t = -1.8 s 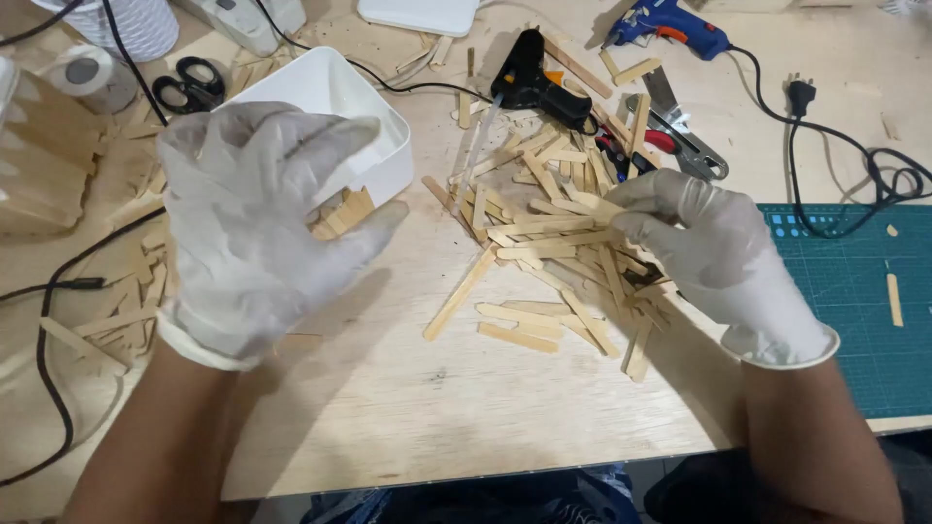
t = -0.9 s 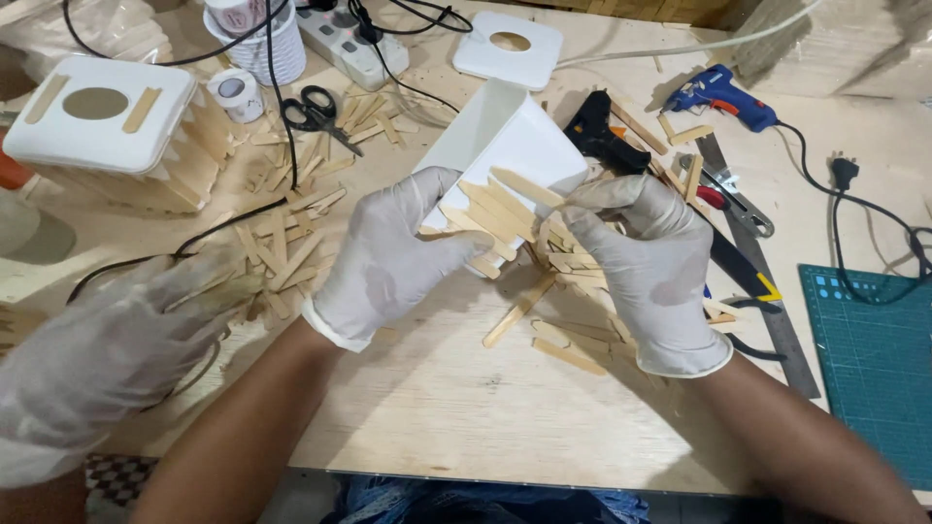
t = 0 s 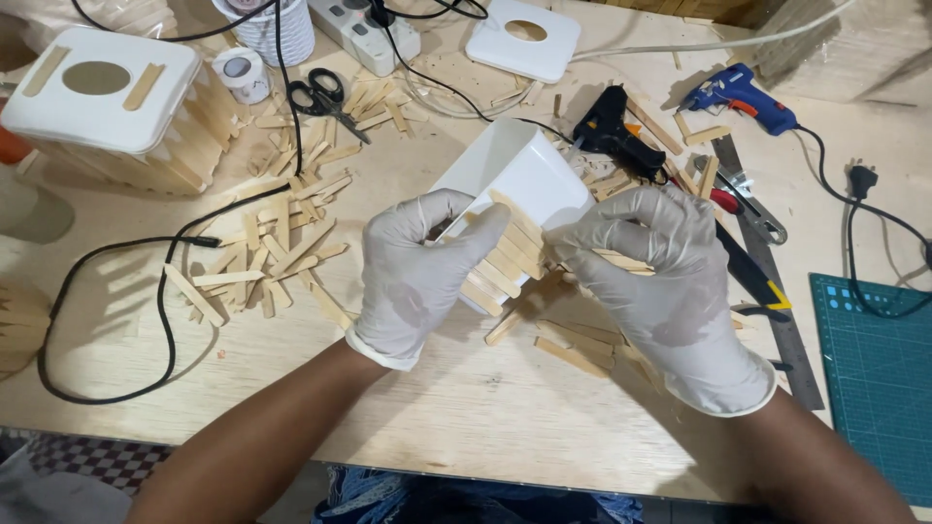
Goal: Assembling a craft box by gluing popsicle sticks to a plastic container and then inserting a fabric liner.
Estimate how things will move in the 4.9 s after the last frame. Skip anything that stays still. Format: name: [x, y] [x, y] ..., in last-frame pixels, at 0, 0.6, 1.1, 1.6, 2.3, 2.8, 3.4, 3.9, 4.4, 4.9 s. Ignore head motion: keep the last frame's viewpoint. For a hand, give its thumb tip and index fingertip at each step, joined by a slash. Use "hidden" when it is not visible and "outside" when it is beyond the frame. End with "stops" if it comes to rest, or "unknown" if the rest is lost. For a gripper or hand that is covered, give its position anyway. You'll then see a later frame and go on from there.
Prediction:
white plastic container: [510, 207] [497, 200] [492, 197] [491, 198] [488, 193] [490, 187] [485, 185] [486, 187] [482, 183] [478, 183]
wooden popsicle stick: [518, 215] [522, 226] [520, 233] [518, 237] [509, 229] [517, 235] [514, 234] [515, 234] [516, 234] [508, 231]
left hand: [501, 215]/[490, 229] [507, 223]/[474, 258] [515, 246]/[491, 210] [510, 236]/[497, 215] [499, 226]/[483, 215] [506, 234]/[488, 215] [501, 232]/[483, 208] [505, 238]/[485, 206] [504, 233]/[492, 216] [480, 220]/[465, 209]
right hand: [557, 249]/[564, 228] [557, 240]/[535, 224] [519, 257]/[535, 230] [541, 246]/[531, 234] [536, 255]/[570, 253] [542, 255]/[574, 266] [551, 236]/[571, 255] [541, 253]/[570, 264] [538, 253]/[562, 263] [521, 264]/[552, 251]

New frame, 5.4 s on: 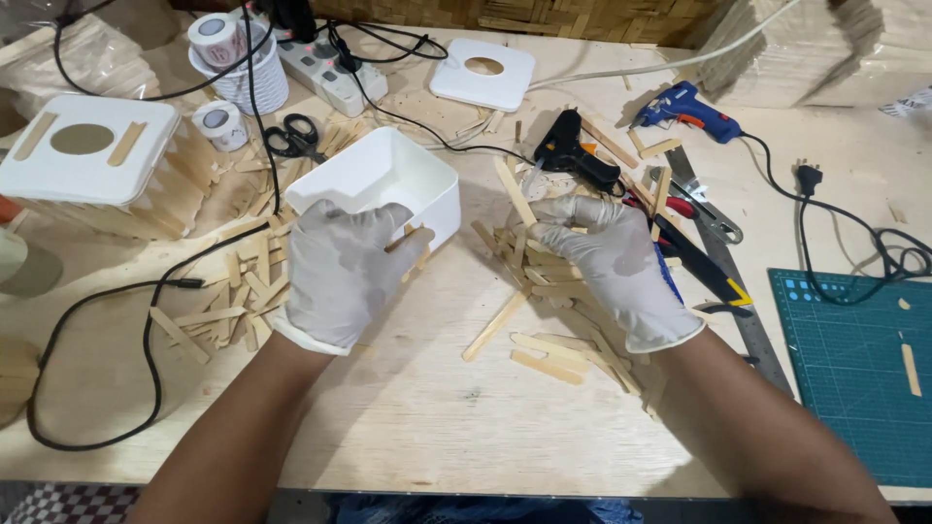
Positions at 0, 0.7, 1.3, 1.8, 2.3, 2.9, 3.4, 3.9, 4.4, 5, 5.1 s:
wooden popsicle stick: [514, 192] [501, 244] [483, 244] [502, 258] [502, 263] [480, 222] [466, 224] stops
black hot glue gun: [571, 151] [571, 151] [571, 151] [566, 142] [621, 81] [593, 193] [568, 185] [562, 186] stops
left hand: [418, 222]/[403, 236] [509, 274]/[501, 267] [500, 259]/[513, 260] [514, 289]/[512, 300] [492, 277]/[500, 254] [454, 243]/[454, 244] [440, 253]/[451, 248] [448, 253]/[450, 250] stops
right hand: [524, 232]/[528, 212] [520, 260]/[523, 258] [567, 157]/[563, 160] [578, 176]/[593, 134] [630, 128]/[612, 122] [603, 228]/[591, 213] [563, 208]/[593, 229] [559, 210]/[577, 224] [557, 210]/[576, 224] [553, 211]/[573, 225] [552, 214]/[588, 233]

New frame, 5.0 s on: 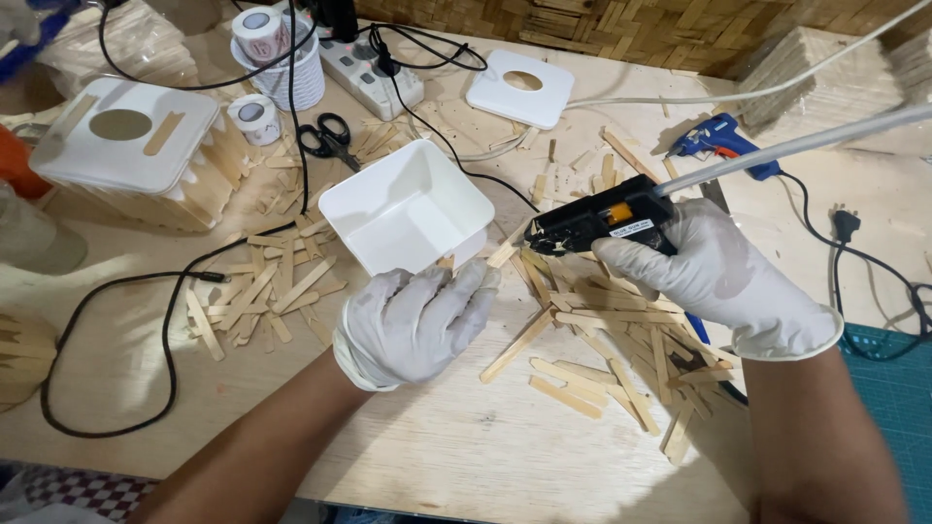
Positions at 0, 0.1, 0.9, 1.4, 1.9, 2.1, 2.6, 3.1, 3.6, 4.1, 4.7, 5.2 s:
white plastic container: [408, 214] [408, 214] [408, 214] [408, 214] [408, 214] [408, 214] [408, 214] [408, 214] [408, 214] [438, 203] [486, 238] [487, 247]
wooden popsicle stick: [508, 247] [509, 248] [508, 248] [502, 242] [459, 188] [442, 157] [459, 165] [512, 226] [561, 211] [554, 226] [515, 263] [508, 276]
black hot glue gun: [606, 220] [603, 222] [603, 222] [605, 217] [608, 119] [589, 130] [584, 151] [611, 156] stops
left hand: [482, 284]/[491, 281] [483, 281]/[492, 284] [490, 286]/[491, 285] [484, 290]/[483, 277] [434, 208]/[410, 192] [415, 199]/[396, 172] [433, 207]/[413, 183] [475, 246]/[462, 230] [484, 246]/[475, 230] [466, 288]/[461, 239] [518, 315]/[512, 262] [502, 288]/[500, 298]
right hand: [597, 244]/[615, 259] [595, 247]/[630, 270] [596, 246]/[599, 246] [597, 244]/[602, 220] [609, 153]/[627, 142] [596, 161]/[616, 135] [584, 173]/[605, 126] [463, 255]/[475, 246] [529, 245]/[533, 238] [556, 258]/[571, 242] [546, 284]/[554, 273] [542, 302]/[548, 290]

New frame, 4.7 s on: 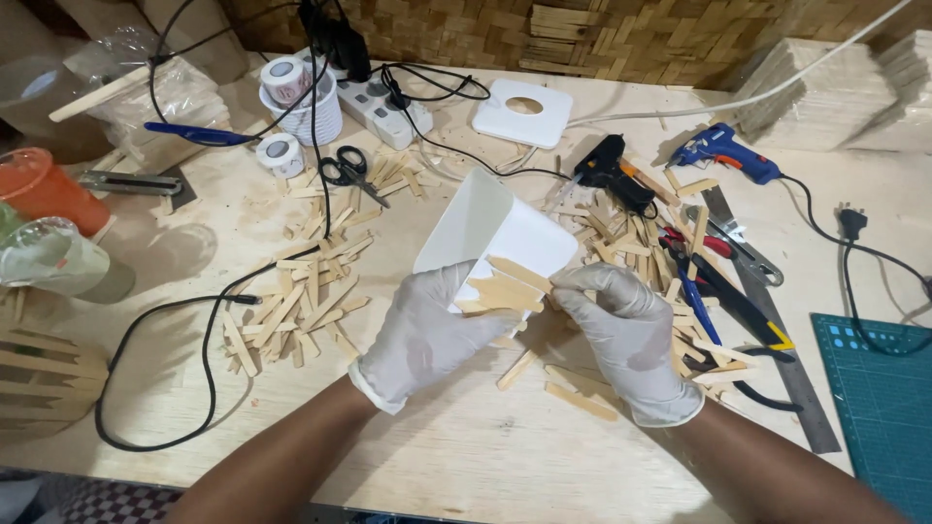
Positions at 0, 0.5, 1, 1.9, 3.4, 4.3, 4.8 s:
wooden popsicle stick: [521, 275] [515, 288] [513, 289] [510, 291] [500, 290] [505, 302] [502, 281]
left hand: [525, 322]/[517, 274] [510, 298]/[508, 308] [501, 293]/[499, 316] [504, 292]/[502, 321] [516, 287]/[494, 325] [524, 295]/[521, 302] [491, 287]/[491, 308]
right hand: [551, 294]/[558, 283] [548, 310]/[553, 298] [548, 314]/[553, 302] [527, 303]/[567, 286] [519, 305]/[548, 285] [508, 318]/[549, 292] [524, 303]/[548, 277]

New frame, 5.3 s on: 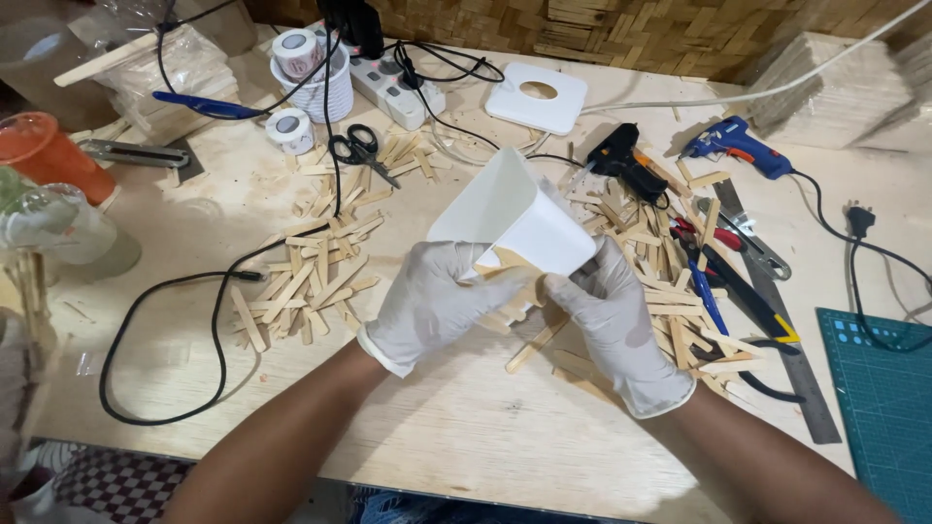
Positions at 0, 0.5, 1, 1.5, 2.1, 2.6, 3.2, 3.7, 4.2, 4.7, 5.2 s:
white plastic container: [513, 233] [417, 177] [428, 187] [433, 194] [441, 193] [441, 206] [441, 206] [458, 203] [469, 216] [467, 208] [467, 208]
wooden popsicle stick: [520, 263] [455, 224] [463, 232] [464, 237] [479, 235] [495, 231] stops
left hand: [527, 264]/[520, 288] [458, 233]/[436, 207] [466, 250]/[458, 221] [462, 252]/[452, 221] [465, 261]/[477, 224] [241, 245]/[264, 227] [208, 353]/[210, 332] [232, 281]/[216, 290] [256, 259]/[280, 254] [273, 258]/[270, 264] [300, 265]/[320, 261]
right hand: [540, 282]/[563, 262] [569, 259]/[573, 265] [552, 277]/[563, 271] [611, 241]/[609, 255] [629, 279]/[635, 272] [605, 313]/[608, 312] [458, 299]/[447, 240] [475, 262]/[486, 258] [513, 284]/[507, 260] [505, 274]/[504, 247] [507, 315]/[502, 290]

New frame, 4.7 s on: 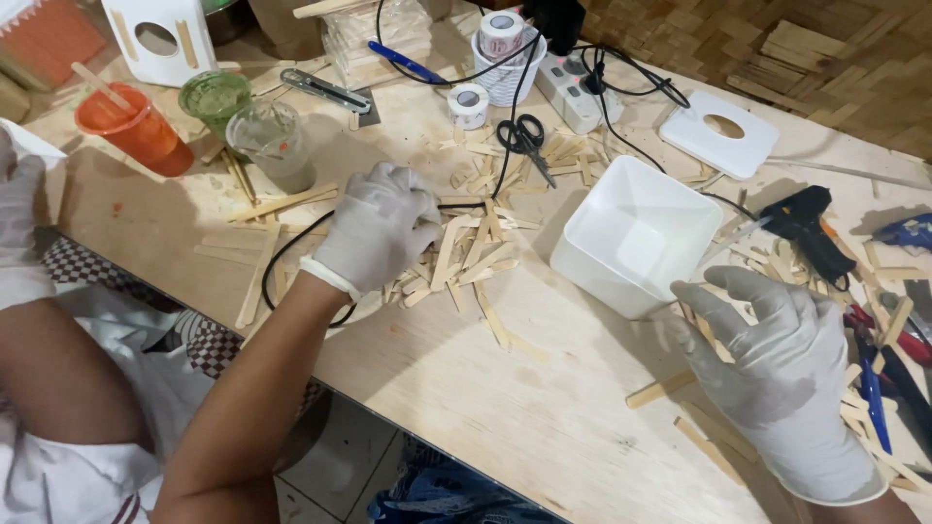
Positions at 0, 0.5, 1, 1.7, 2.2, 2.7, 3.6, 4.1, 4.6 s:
white plastic container: [635, 239] [635, 239] [635, 239] [635, 239] [624, 225] [606, 212] [627, 225] stops
wooden popsicle stick: [635, 260] [635, 260] [635, 260] [635, 260] [619, 260] [606, 256] [601, 281] [609, 276] [614, 277]
short popsicle stick piece: hidden hidden [696, 403] [749, 351] [756, 342] [735, 347] [732, 353] stops
left hand: [435, 225]/[428, 230] [498, 246]/[509, 247] [688, 405]/[692, 379] [712, 311]/[741, 255] [632, 325]/[625, 290] [655, 285]/[635, 258] [644, 302]/[639, 265] [657, 297]/[654, 262] [603, 290]/[594, 258]
right hand: [674, 314]/[686, 287] [678, 359]/[683, 332] [702, 411]/[701, 393] [747, 373]/[757, 359] [757, 362]/[764, 349] [742, 362]/[750, 351] [734, 367]/[745, 356] stops

